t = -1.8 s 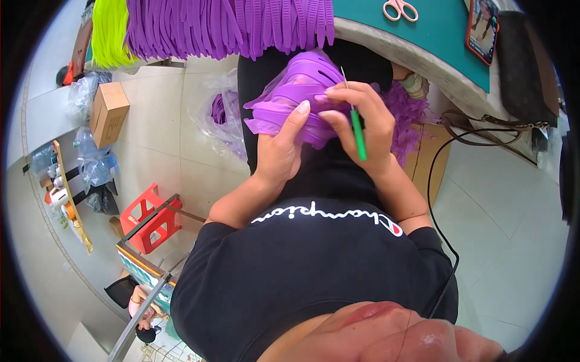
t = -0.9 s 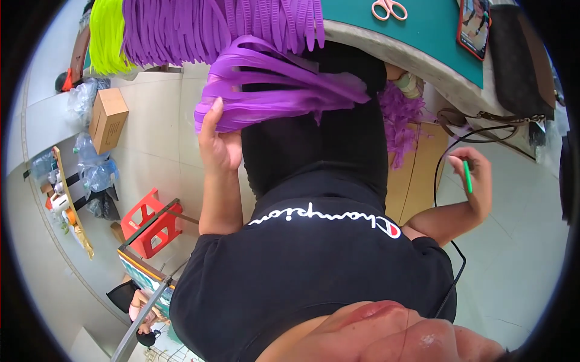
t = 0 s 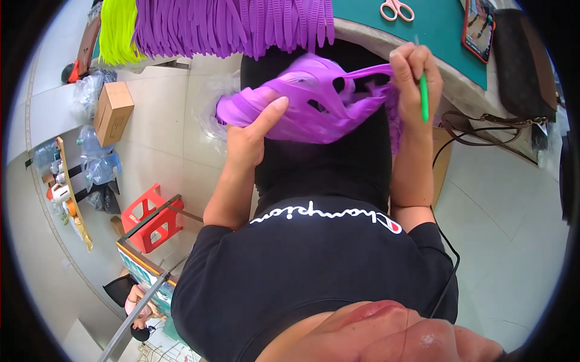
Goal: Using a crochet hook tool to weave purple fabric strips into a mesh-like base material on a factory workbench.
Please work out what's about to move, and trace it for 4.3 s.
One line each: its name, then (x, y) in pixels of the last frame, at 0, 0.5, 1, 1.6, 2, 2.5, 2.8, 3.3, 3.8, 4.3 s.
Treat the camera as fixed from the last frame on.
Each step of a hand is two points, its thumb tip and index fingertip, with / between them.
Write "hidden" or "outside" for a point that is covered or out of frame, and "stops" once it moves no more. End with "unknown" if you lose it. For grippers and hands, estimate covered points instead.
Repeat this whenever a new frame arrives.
purple rubber strap sheet: (304, 101) (321, 104) (327, 108) (317, 99) (290, 97) (291, 101) (286, 98) (283, 94) (286, 97) (289, 87)
green-handled hook tool: (422, 86) (424, 98) (398, 126) (382, 141) (505, 163) (492, 147) (389, 101) (361, 94) (457, 111) (497, 148)
left hand: (280, 106)/(283, 83) (308, 109)/(326, 97) (331, 113)/(330, 94) (334, 112)/(326, 89) (254, 88)/(247, 65) (237, 98)/(236, 78) (279, 102)/(255, 65) (300, 100)/(269, 64) (275, 93)/(244, 64) (227, 92)/(219, 74)
right hand: (388, 55)/(408, 73) (406, 73)/(391, 69) (373, 121)/(373, 115) (356, 117)/(365, 114) (505, 139)/(501, 139) (482, 137)/(478, 139) (369, 99)/(362, 102) (337, 95)/(332, 92) (442, 87)/(442, 88) (490, 143)/(485, 142)

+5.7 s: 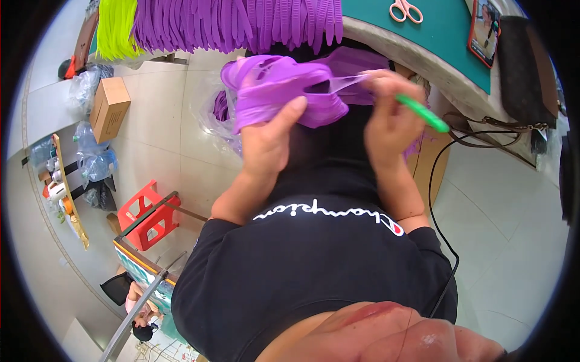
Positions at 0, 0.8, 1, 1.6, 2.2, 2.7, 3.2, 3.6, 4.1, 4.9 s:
purple rubber strap sheet: (288, 89) (292, 91) (280, 95) (271, 85) (285, 84) (285, 85) (287, 77) (296, 82) (295, 89) (294, 87)
green-handled hook tool: (410, 106) (443, 121) (349, 86) (368, 63) (376, 98) (365, 123) (520, 170) (486, 160) (447, 118) (378, 105)
left hand: (299, 99)/(262, 59) (249, 103)/(255, 81) (251, 97)/(258, 75) (223, 96)/(231, 75) (317, 103)/(276, 58) (317, 106)/(266, 61) (265, 83)/(244, 62) (226, 89)/(247, 82) (278, 111)/(294, 104) (318, 110)/(323, 98)
right hand: (387, 82)/(387, 83) (418, 127)/(420, 128) (338, 107)/(343, 106) (346, 75)/(343, 78) (352, 94)/(346, 91) (334, 103)/(337, 96) (520, 149)/(516, 147) (484, 152)/(479, 155) (433, 116)/(431, 119) (358, 102)/(351, 100)

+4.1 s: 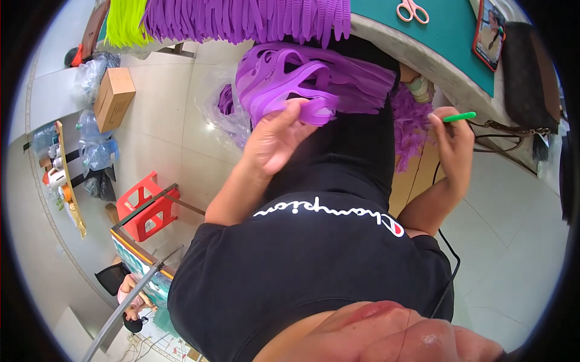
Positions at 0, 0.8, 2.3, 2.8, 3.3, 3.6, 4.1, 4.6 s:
purple rubber strap sheet: (304, 81) (303, 79) (320, 97) (317, 101) (306, 94) (298, 93) (298, 92) (303, 95)
green-handled hook tool: (451, 119) (385, 101) (483, 153) (506, 187) (374, 108) (359, 101) (349, 130) (402, 93)
left hand: (286, 102)/(302, 96) (326, 103)/(331, 92) (281, 136)/(287, 129) (372, 127)/(361, 106) (337, 132)/(331, 112) (331, 129)/(327, 120) (330, 131)/(327, 116) (335, 136)/(331, 101)
right hand: (438, 116)/(435, 118) (366, 97)/(359, 95) (474, 149)/(470, 144) (495, 180)/(490, 160) (352, 121)/(351, 118) (335, 116)/(336, 114) (330, 129)/(331, 121) (376, 87)/(373, 82)

